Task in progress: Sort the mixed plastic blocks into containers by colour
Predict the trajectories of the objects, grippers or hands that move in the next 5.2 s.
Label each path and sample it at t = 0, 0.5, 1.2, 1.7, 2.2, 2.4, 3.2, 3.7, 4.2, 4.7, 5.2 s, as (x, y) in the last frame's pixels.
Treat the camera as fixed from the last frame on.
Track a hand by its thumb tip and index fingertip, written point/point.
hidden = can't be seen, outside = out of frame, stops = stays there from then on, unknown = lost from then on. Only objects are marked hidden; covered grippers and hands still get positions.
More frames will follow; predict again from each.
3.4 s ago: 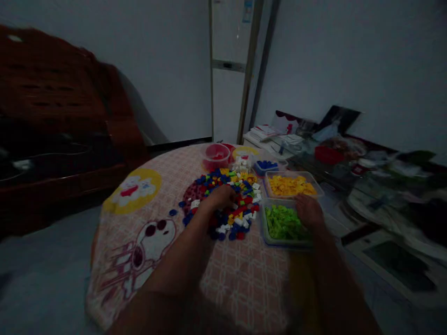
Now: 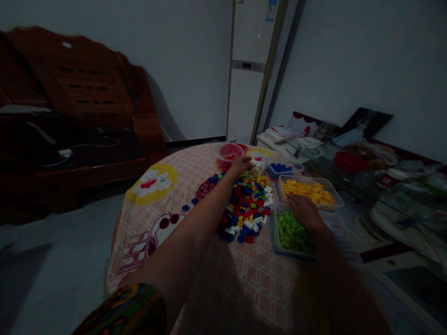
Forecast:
white plastic block: (206, 202) (206, 202) (218, 196) (243, 171) hidden hidden hidden hidden hidden hidden hidden

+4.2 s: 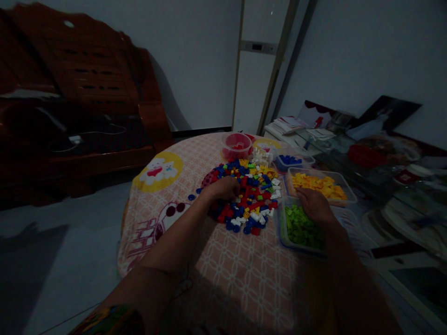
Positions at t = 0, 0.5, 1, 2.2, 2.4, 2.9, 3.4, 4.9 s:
left hand: (233, 199)/(237, 199) (238, 198)/(239, 197) (254, 169)/(253, 167) (244, 191)/(243, 191) (255, 167)/(256, 166) (236, 194)/(242, 190) (221, 188)/(227, 187) unknown

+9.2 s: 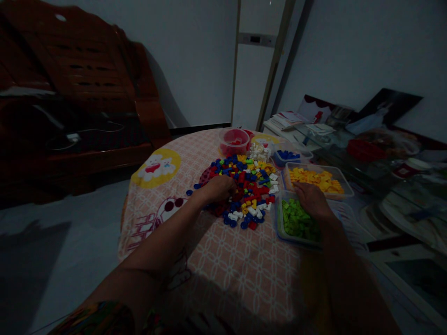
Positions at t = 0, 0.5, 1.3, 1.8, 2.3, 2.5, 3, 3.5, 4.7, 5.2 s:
left hand: (227, 193)/(232, 197) (236, 189)/(236, 190) (236, 184)/(238, 186) (230, 199)/(233, 201) (257, 147)/(259, 142) (254, 158)/(256, 153) (233, 204)/(242, 203) (239, 206)/(242, 208) (249, 148)/(252, 142) (233, 188)/(235, 191)

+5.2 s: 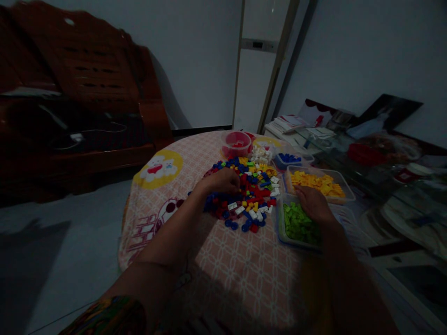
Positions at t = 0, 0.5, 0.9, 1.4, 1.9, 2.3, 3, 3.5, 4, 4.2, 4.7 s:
white plastic block: (233, 206) (233, 206) (246, 182) hidden hidden hidden hidden hidden hidden hidden hidden
white plastic block: (240, 210) (240, 210) (240, 210) (240, 210) (242, 202) (244, 196) hidden hidden hidden hidden hidden
left hand: (235, 190)/(237, 193) (234, 203)/(238, 205) (246, 179)/(249, 179) (251, 165)/(253, 162) (243, 210)/(243, 206) (246, 195)/(249, 196) (265, 162)/(266, 158) (264, 207)/(268, 205) (240, 193)/(244, 196) (241, 190)/(246, 193) (252, 212)/(255, 212)

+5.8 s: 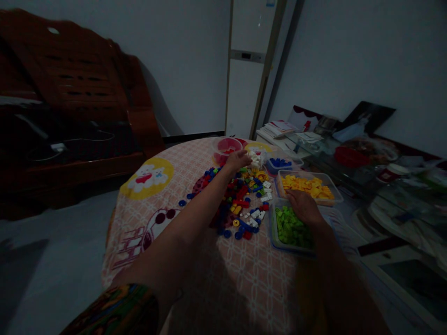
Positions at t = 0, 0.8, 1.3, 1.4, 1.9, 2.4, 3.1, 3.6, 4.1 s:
left hand: (251, 161)/(249, 156) (241, 215)/(244, 217) (248, 205)/(248, 207) (250, 195)/(250, 197) (253, 163)/(254, 155) (246, 212)/(248, 213) (251, 213)/(251, 213) (255, 178)/(251, 180) (252, 185)/(251, 183)

